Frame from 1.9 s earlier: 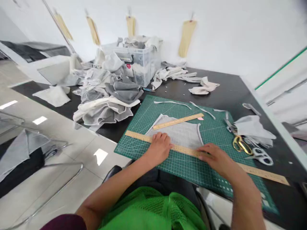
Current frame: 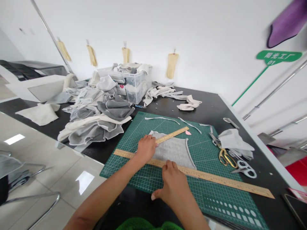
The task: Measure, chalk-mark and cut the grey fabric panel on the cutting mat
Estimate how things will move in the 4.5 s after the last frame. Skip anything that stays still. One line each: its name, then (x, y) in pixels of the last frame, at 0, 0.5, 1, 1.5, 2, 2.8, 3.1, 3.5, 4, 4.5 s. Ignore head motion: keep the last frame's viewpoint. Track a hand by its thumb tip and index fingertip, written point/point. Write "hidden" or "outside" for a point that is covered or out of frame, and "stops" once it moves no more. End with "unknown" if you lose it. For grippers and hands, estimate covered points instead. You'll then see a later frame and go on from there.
short wooden ruler: (170, 136) (169, 136) (168, 139) (167, 141) (163, 144) (150, 133) (150, 133) (150, 133) (147, 131) (147, 130)
left hand: (157, 144)/(154, 144) (154, 142)/(154, 141) (154, 149)/(157, 148) (160, 154)/(155, 153) (161, 150)/(170, 147) (150, 139)/(154, 132) (145, 142)/(150, 132) (145, 136)/(149, 129) (146, 145)/(149, 135) (153, 148)/(146, 133)
right hand: (153, 196)/(162, 173) (153, 198)/(162, 173) (153, 198)/(162, 173) (153, 198)/(162, 172) (153, 198)/(163, 172) (153, 194)/(163, 170) (153, 194)/(163, 171) (153, 195)/(163, 171) (153, 193)/(162, 170) (158, 172)/(164, 171)

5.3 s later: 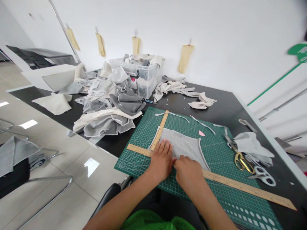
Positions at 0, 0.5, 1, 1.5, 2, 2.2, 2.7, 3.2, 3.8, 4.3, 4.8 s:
right hand: (181, 167)/(177, 167) (158, 126)/(157, 124) (156, 138)/(157, 130) (154, 138)/(157, 133) (161, 130)/(159, 131) (161, 132)/(159, 133) (162, 132)/(160, 130) (177, 127)/(176, 124) (160, 135)/(159, 134) (158, 136)/(159, 133) (161, 134)/(160, 133)

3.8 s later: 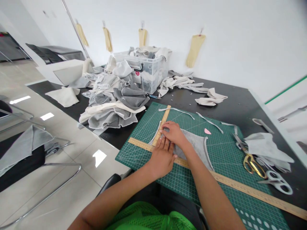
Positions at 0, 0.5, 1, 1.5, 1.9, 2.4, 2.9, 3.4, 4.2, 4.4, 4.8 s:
left hand: (177, 156)/(174, 142) (176, 156)/(173, 143) (177, 156)/(173, 144) (174, 150)/(174, 147) (172, 149)/(172, 140) (165, 138)/(167, 134) (159, 133)/(162, 126) (156, 131)/(160, 126) stops

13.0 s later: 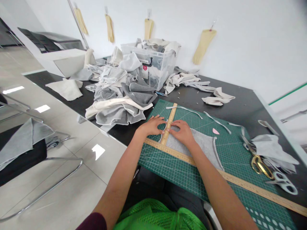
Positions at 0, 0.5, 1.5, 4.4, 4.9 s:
left hand: (163, 133)/(166, 123) (163, 133)/(167, 123) (167, 134)/(169, 125) (222, 138)/(232, 128) (218, 135)/(217, 135)

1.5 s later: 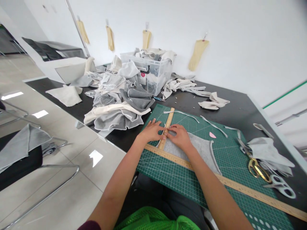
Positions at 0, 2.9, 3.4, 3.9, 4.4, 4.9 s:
pink tailor's chalk: (213, 135) (213, 135) (210, 136) (203, 119) (167, 123) (167, 123)
left hand: (165, 139)/(167, 129) (218, 142)/(227, 131) (214, 138)/(214, 139) (209, 121)/(205, 121) (169, 124)/(167, 126) (169, 123)/(167, 125)

